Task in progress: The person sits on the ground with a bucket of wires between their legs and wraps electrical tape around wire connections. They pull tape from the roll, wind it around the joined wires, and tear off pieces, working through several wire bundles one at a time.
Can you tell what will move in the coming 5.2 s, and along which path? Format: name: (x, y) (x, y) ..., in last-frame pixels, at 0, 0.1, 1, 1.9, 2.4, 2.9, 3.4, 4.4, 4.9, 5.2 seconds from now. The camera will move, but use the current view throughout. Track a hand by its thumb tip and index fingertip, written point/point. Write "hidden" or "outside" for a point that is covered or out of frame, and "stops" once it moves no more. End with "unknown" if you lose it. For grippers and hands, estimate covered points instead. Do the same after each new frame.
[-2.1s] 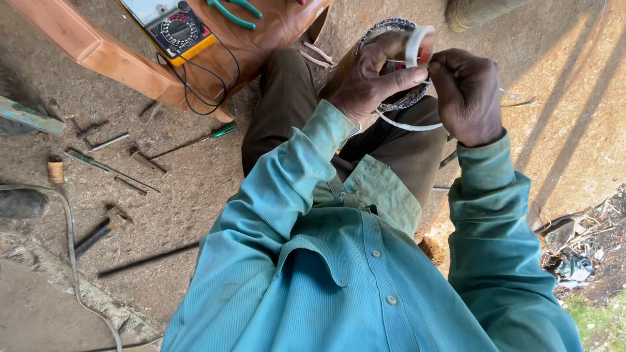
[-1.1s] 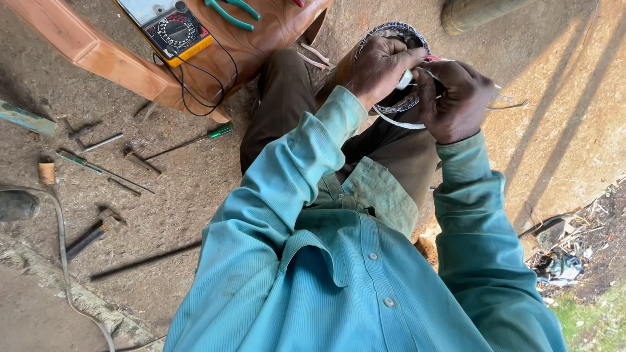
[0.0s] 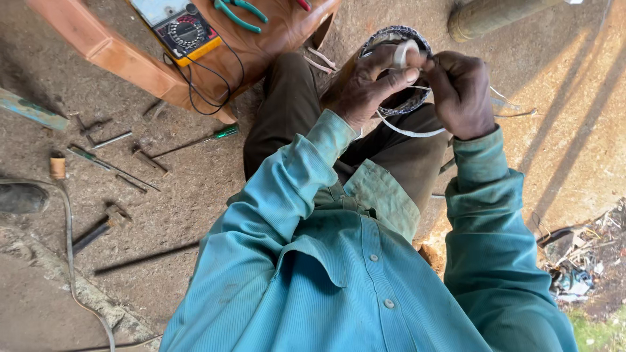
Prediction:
white electrical tape roll: (405, 55) (407, 45) (402, 79) (342, 86) (311, 91) (296, 103) (294, 106) (300, 104) stops
white-taped cable with colored wires: (430, 121) (426, 121) (422, 120) (417, 113) (413, 120) (445, 133) (440, 132) (425, 165) (428, 149) (431, 135)
left hand: (412, 77)/(417, 61) (417, 66)/(418, 59) (420, 50)/(413, 71) unknown
right hand: (426, 62)/(427, 84) (423, 78)/(420, 82) (412, 65)/(419, 69) (408, 101)/(411, 97) (403, 87)/(396, 98) (494, 158)/(486, 159) (423, 157)/(450, 148) (423, 158)/(428, 150) (424, 149)/(421, 168) (454, 127)/(434, 144)

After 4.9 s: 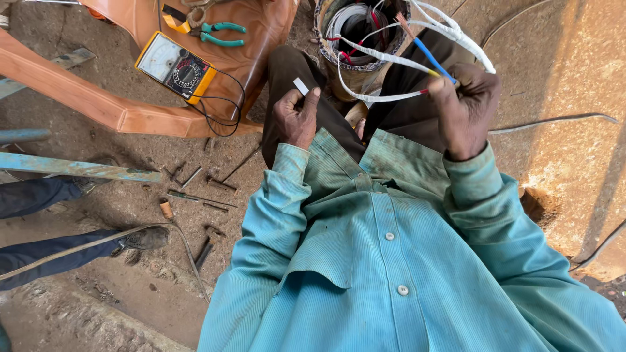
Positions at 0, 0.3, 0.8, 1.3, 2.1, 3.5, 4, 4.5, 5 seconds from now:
white electrical tape roll: (301, 87) (300, 87) (298, 69) (378, 57) (395, 51) (403, 9) (379, 67) (348, 60) (356, 1)
white-taped cable with colored wires: (435, 78) (440, 59) (420, 38) (422, 47) (415, 54) (432, 24) (436, 20) (440, 25) (408, 24)
left hand: (317, 88)/(307, 112) (315, 88)/(305, 111) (315, 81)/(316, 80) (374, 76)/(380, 54) (384, 66)/(391, 54) (418, 44)/(405, 19) (382, 38)/(370, 37) (356, 19)/(353, 40) (370, 35)/(357, 34)
right hand: (431, 80)/(445, 103) (468, 35)/(455, 67) (400, 43)/(410, 30) (427, 52)/(422, 32) (412, 60)/(415, 41) (405, 56)/(405, 52) (389, 47)/(390, 45) (370, 64)/(379, 39) (369, 52)/(370, 39)

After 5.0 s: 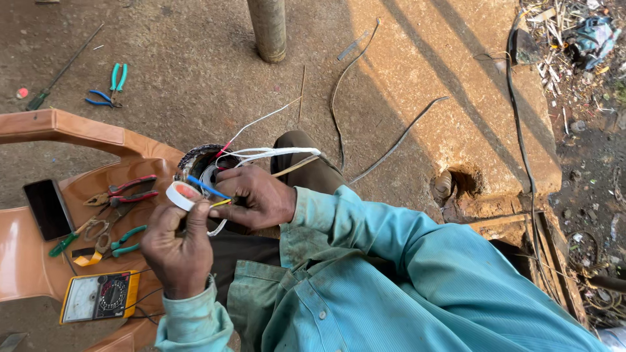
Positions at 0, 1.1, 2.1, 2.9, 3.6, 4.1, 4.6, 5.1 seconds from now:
white electrical tape roll: (184, 196) (189, 176) (224, 200) (224, 196) (229, 185) (217, 200) (223, 203) (199, 184)
white-taped cable with colored wires: (230, 181) (229, 166) (236, 169) (236, 167) (231, 169) (244, 167) (240, 172) (237, 176)
left hand: (206, 206)/(200, 208) (208, 177)/(205, 185) (201, 177)/(211, 193) (209, 186)/(209, 193) (208, 159)/(222, 180) (229, 202)/(226, 204) (207, 174)/(218, 190) (219, 190)/(205, 184)
right hand: (214, 214)/(210, 205) (223, 197)/(214, 186) (225, 189)/(223, 180) (228, 176)/(231, 170) (222, 183)/(218, 150) (228, 186)/(223, 184) (228, 199)/(219, 187) (235, 190)/(221, 185)

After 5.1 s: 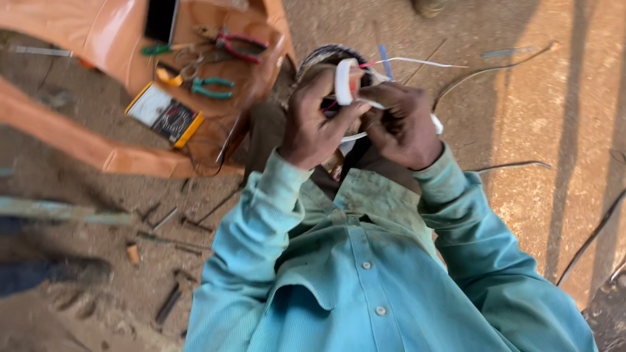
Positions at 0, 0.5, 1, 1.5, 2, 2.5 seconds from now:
white electrical tape roll: (346, 82) (360, 116) (370, 106) (360, 80) (381, 97) (379, 83)
white-taped cable with colored wires: (379, 100) (382, 97) (387, 95) (386, 87) (406, 89) (388, 69)
left hand: (359, 101)/(350, 85) (369, 111)/(362, 109) (377, 70)/(365, 90) (376, 106)/(359, 75) (379, 63)/(381, 87) (393, 100)/(398, 88)
right hand: (366, 111)/(358, 98) (378, 98)/(382, 99) (374, 97)/(383, 86) (381, 100)/(379, 95) (376, 91)/(394, 62) (399, 76)/(394, 87)

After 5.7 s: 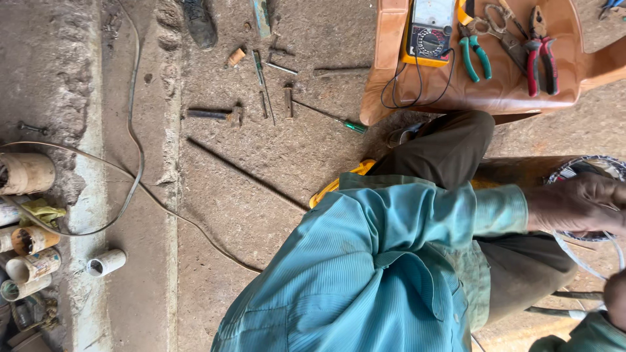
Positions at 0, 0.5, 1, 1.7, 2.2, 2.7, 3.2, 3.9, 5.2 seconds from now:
white electrical tape roll: hidden hidden hidden (616, 200) (604, 219) (588, 222) (617, 198) (616, 195) (585, 218)
white-taped cable with colored wires: hidden (579, 253) (571, 251) (568, 255) (575, 268) (565, 257) (567, 257) (567, 258) (601, 243)
left hand: outside outside outside outside outside outside/(623, 218) outside outside (599, 221)/(589, 225)

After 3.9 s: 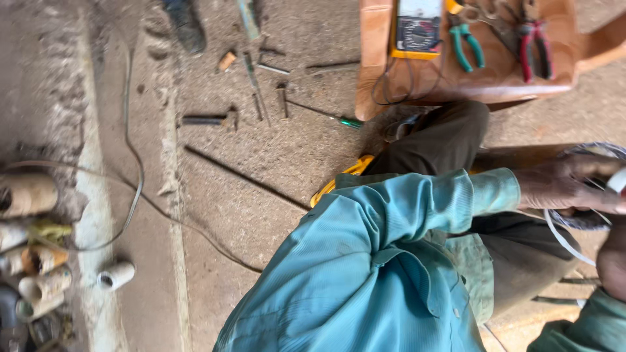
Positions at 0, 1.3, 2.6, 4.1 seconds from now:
white electrical tape roll: (617, 182) (586, 207) (585, 195) hidden
white-taped cable with colored wires: (571, 246) (603, 233) (607, 225) (596, 248)
left hand: outside (601, 210)/(591, 214) (611, 196)/(588, 198) (529, 79)/(514, 73)
right hand: (603, 212)/(605, 215) outside/(616, 221) outside/(618, 206) (574, 224)/(574, 229)

